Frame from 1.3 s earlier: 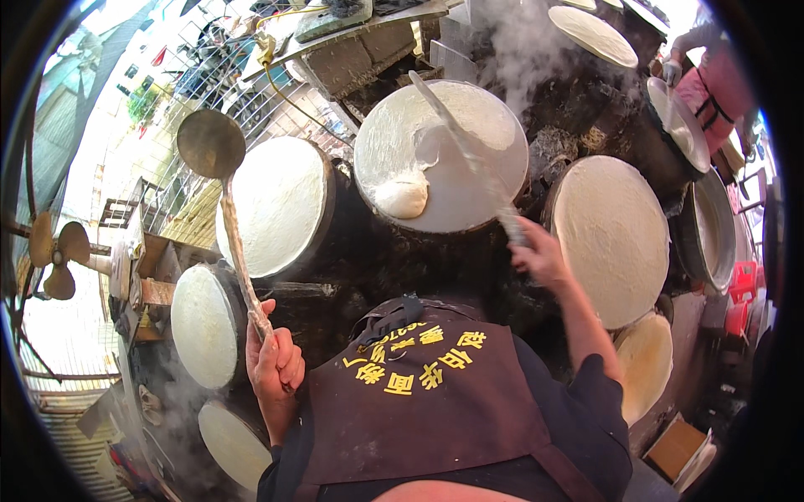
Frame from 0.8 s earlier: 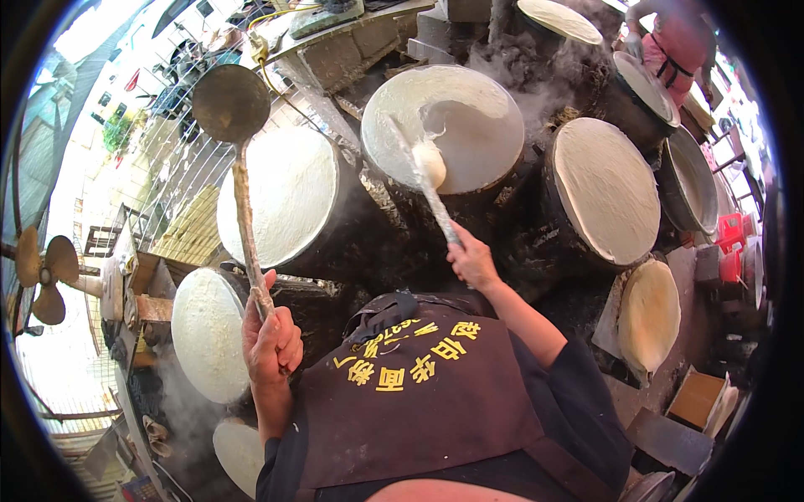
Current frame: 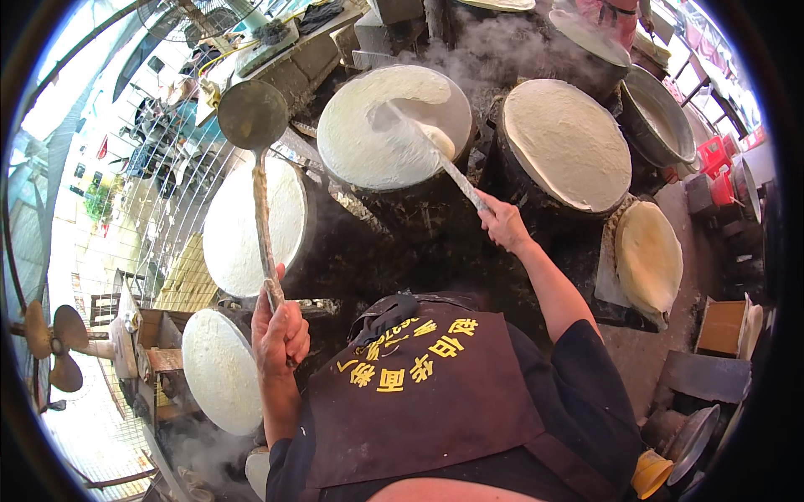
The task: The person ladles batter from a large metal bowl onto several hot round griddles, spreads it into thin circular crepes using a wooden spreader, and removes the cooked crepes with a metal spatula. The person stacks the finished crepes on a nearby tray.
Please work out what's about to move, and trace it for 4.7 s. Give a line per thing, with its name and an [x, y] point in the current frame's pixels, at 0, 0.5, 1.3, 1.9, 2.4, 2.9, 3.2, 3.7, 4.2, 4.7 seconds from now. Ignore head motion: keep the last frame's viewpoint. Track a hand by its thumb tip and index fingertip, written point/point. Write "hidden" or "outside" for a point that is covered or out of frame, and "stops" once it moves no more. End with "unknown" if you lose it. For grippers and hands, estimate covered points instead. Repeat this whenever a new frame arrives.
long-handled metal ladle: [260, 191] [279, 167] [305, 132] [336, 147] [336, 146] [340, 146] [340, 156] [346, 166] [336, 155] [367, 164]
long flat batter spreader stick: [440, 157] [442, 143] [416, 100] [445, 101] [434, 117] [411, 134] [429, 101] [423, 121] [429, 158] [404, 190]
left hand: [282, 307]/[279, 269] [301, 290]/[295, 253] [319, 260]/[310, 226] [345, 256]/[341, 227] [349, 256]/[344, 226] [354, 252]/[350, 223] [355, 261]/[352, 234] [344, 260]/[355, 240] [347, 200]/[349, 194] [410, 193]/[400, 190]
right hand: [481, 213]/[475, 191] [473, 177]/[466, 156] [452, 153]/[446, 133] [465, 141]/[463, 120] [451, 156]/[445, 131] [438, 171]/[429, 144] [444, 136]/[435, 116] [460, 150]/[439, 132] [461, 202]/[456, 174] [434, 242]/[429, 213]

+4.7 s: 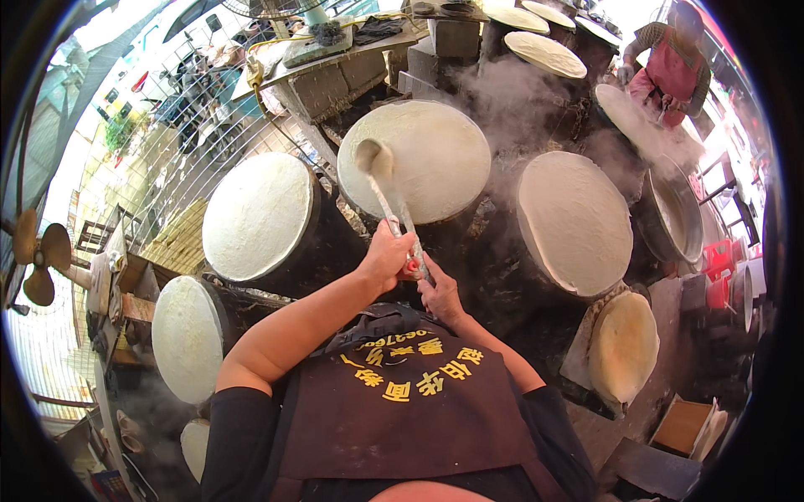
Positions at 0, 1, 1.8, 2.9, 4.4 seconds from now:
long-handled metal ladle: [381, 195] [341, 263] [287, 370] outside hidden
long flat batter spreader stick: [408, 226] [425, 204] [364, 289] [304, 414] [605, 234]
left hand: [412, 233]/[404, 227] [336, 339]/[337, 312] [295, 444]/[291, 420] outside [413, 484]/[394, 477]
right hand: [422, 282]/[424, 254] [447, 243]/[439, 216] [416, 352]/[410, 322] [383, 407]/[361, 403] [620, 289]/[614, 269]

